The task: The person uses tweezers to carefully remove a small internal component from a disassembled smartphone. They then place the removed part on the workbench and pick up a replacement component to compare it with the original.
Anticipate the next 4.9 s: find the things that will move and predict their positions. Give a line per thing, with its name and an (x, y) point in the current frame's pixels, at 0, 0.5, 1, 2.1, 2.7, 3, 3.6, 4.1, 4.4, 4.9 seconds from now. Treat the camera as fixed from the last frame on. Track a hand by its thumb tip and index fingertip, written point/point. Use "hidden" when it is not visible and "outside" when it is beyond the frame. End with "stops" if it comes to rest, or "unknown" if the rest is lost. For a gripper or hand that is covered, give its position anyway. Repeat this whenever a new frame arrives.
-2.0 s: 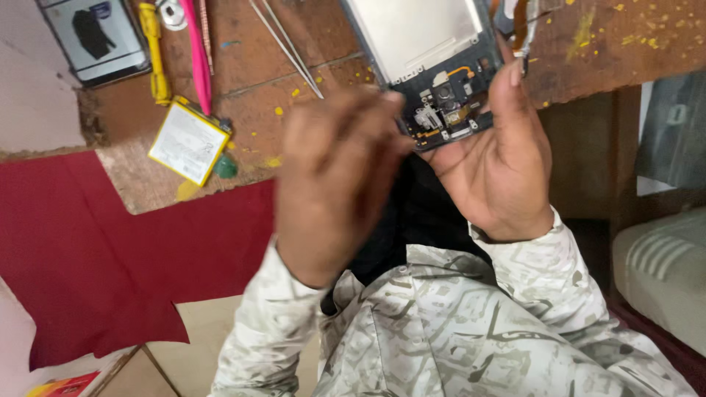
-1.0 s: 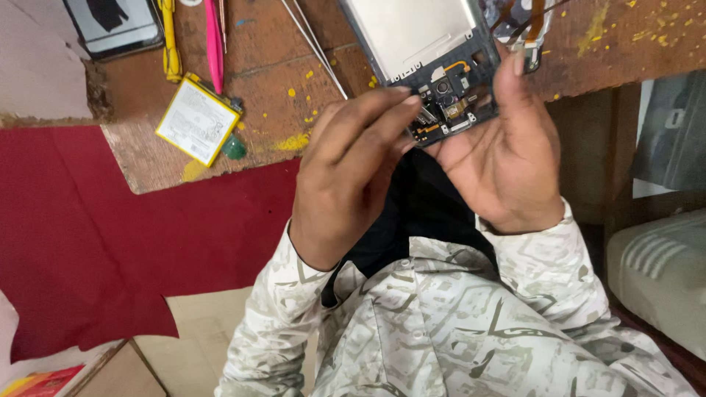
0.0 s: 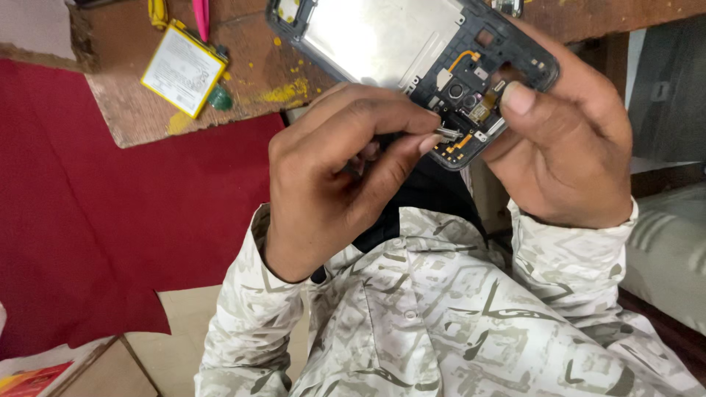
black smartphone midframe: (406, 50) (401, 73) (400, 89) (394, 99) (405, 134) (410, 134) (404, 149) (408, 150) (420, 145) (441, 131)
small silver metal phone component: (446, 135) (436, 134) (436, 130) (434, 135) (453, 158) (453, 160) (461, 176) (458, 177) (462, 176) (450, 215)
left hand: (429, 136)/(422, 121) (417, 136)/(410, 122) (416, 129)/(410, 119) (425, 153)/(409, 119) (441, 184)/(430, 142) (438, 184)/(423, 145) (449, 210)/(431, 160) (446, 209)/(429, 161) (438, 201)/(435, 153) (418, 221)/(428, 188)
right hand: (518, 95)/(488, 29) (523, 89)/(471, 64) (525, 85)/(472, 83) (520, 85)/(464, 78) (467, 223)/(471, 41) (464, 233)/(481, 43) (470, 226)/(480, 62) (474, 229)/(483, 64) (479, 231)/(501, 57) (481, 243)/(509, 70)

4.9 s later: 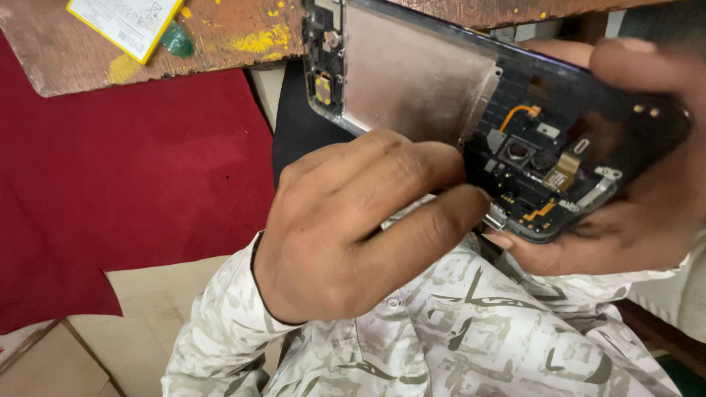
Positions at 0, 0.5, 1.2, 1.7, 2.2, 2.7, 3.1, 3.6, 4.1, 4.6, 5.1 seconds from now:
black smartphone midframe: (469, 110) (482, 109) (466, 118) (453, 140) (452, 146) (452, 146) (449, 146) (451, 147) (457, 146) (456, 146) (452, 146)
small silver metal phone component: (494, 216) (488, 216) (485, 210) (531, 199) (520, 178) (514, 176) (519, 162) (563, 200) (566, 207) (561, 209) (544, 219)
left hand: (448, 219)/(471, 183) (442, 224)/(469, 202) (456, 211)/(463, 179) (482, 210)/(491, 174) (481, 185)/(471, 158) (481, 184)/(464, 161) (485, 194)/(486, 148) (456, 215)/(466, 208) (460, 223)/(484, 205) (468, 224)/(497, 205) (471, 224)/(517, 197)
right hand: (499, 238)/(569, 40) (503, 244)/(568, 56) (500, 242)/(534, 64) (524, 227)/(586, 40) (520, 224)/(554, 41) (526, 221)/(553, 47) (532, 224)/(564, 52) (539, 219)/(635, 64) (554, 214)/(581, 147) (538, 225)/(624, 103) (563, 196)/(504, 139)

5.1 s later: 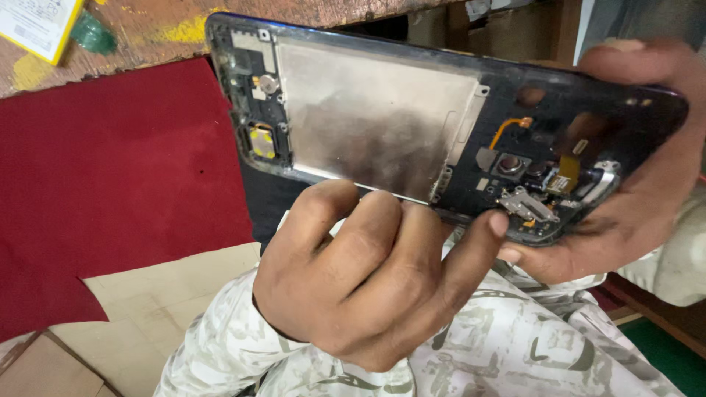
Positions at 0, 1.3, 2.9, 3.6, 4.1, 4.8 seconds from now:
black smartphone midframe: (428, 130) (417, 129) (347, 16) (330, 12) (320, 36) (323, 37)
small silver metal phone component: (527, 205) (513, 204) (418, 63) (411, 67) (404, 73) (406, 75)
left hand: (446, 231)/(493, 203) (432, 217)/(454, 207) outside (337, 145)/(326, 134) (333, 136)/(318, 128) (337, 137)/(325, 127)
right hand: (547, 184)/(485, 118) (555, 95)/(476, 170) (404, 108)/outside (396, 108)/outside (394, 107)/(466, 11) (399, 115)/(470, 10)

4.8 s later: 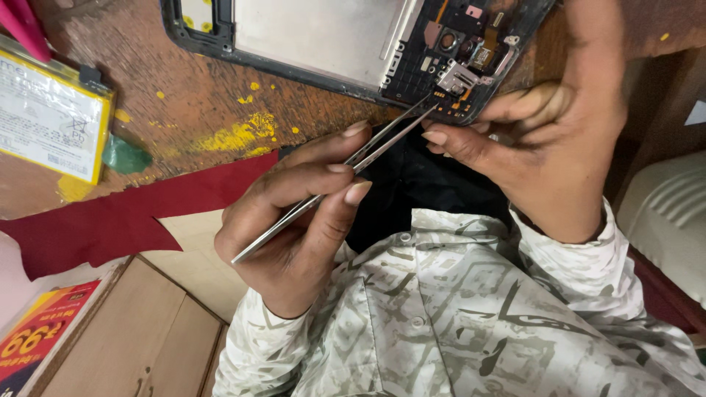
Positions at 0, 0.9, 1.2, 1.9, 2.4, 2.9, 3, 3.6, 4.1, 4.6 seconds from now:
black smartphone midframe: (353, 29) (357, 39) (352, 36) (355, 35) (349, 35) (361, 43) (359, 43) (360, 43) (361, 43) (357, 38)
steel tweezers: (335, 179) (328, 161) (329, 175) (324, 167) (324, 171) (314, 158) (313, 159) (314, 148) (310, 141) (306, 135)
left hand: (358, 185)/(344, 177) (346, 163)/(336, 153) (363, 161)/(345, 159) (356, 153)/(349, 139) (360, 151)/(349, 142) (355, 143)/(351, 129) (352, 144)/(351, 129) (347, 138)/(345, 112) (345, 130)/(342, 106) (339, 125)/(341, 98)
right hand: (443, 126)/outside (445, 120)/outside (453, 128)/(557, 15) (445, 118)/outside (457, 133)/(557, 15) (449, 124)/outside (452, 127)/(564, 2) (452, 132)/(570, 4) (446, 121)/outside (444, 110)/outside

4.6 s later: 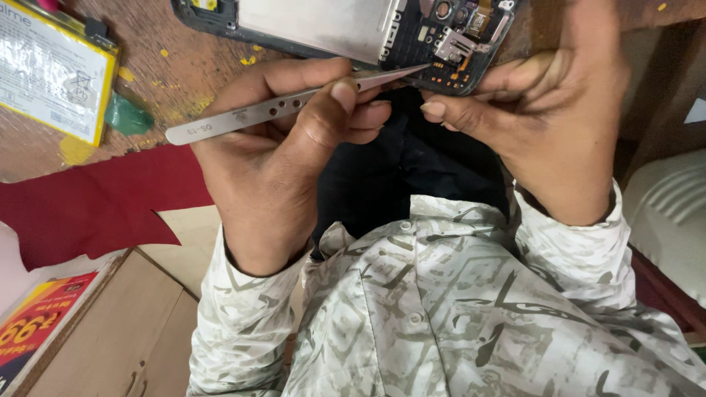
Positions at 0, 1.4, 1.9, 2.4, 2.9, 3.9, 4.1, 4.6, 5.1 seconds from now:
black smartphone midframe: (353, 13) (373, 136) (599, 343) outside (499, 394) (494, 367) (487, 373) (473, 361) (460, 359)
steel tweezers: (300, 103) (344, 262) outside outside outside outside outside outside outside
small silver metal phone component: (455, 46) (552, 137) hidden (594, 350) (575, 327) (562, 309) (552, 312) (538, 299) (518, 295)
left hand: (332, 91)/(335, 66) (341, 263)/(379, 262) outside outside outside outside outside outside outside
right hand: (441, 85)/outside (577, 263)/outside unknown

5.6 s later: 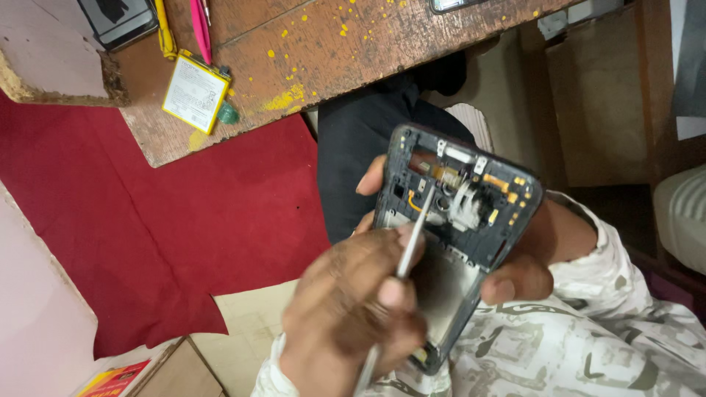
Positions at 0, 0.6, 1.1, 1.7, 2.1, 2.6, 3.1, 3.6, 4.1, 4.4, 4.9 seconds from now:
black smartphone midframe: (441, 248) (439, 258) (438, 256) (430, 257) (427, 263) (435, 259) (443, 247) (408, 178) (403, 104) (418, 88) (420, 90)
steel tweezers: (397, 281) (436, 300) (435, 294) (435, 286) (438, 286) (425, 287) (425, 277) (339, 206) (259, 100) (248, 96) (245, 114)
small silver metal phone component: (466, 206) (461, 202) (459, 201) (448, 194) (451, 203) (443, 199) (447, 189) (409, 83) (306, 8) (290, 6) outside
left hand: (402, 272)/(396, 249) (447, 328)/(425, 312) (454, 303)/(434, 306) (444, 292)/(421, 294) (453, 286)/(429, 294) (441, 274)/(420, 289) (439, 280)/(422, 280) (360, 185)/(344, 175) (272, 82)/(267, 74) (258, 70)/(258, 63) (257, 88)/(237, 66)
right hand: (495, 296)/(378, 187) (507, 288)/(400, 226) (494, 286)/(391, 216) (491, 278)/(388, 214) (490, 290)/(393, 220) (525, 279)/(430, 221) (538, 268)/(441, 208) (484, 162)/(357, 109) (424, 81)/(385, 83) (432, 103)/(402, 67) (447, 122)/(424, 90)

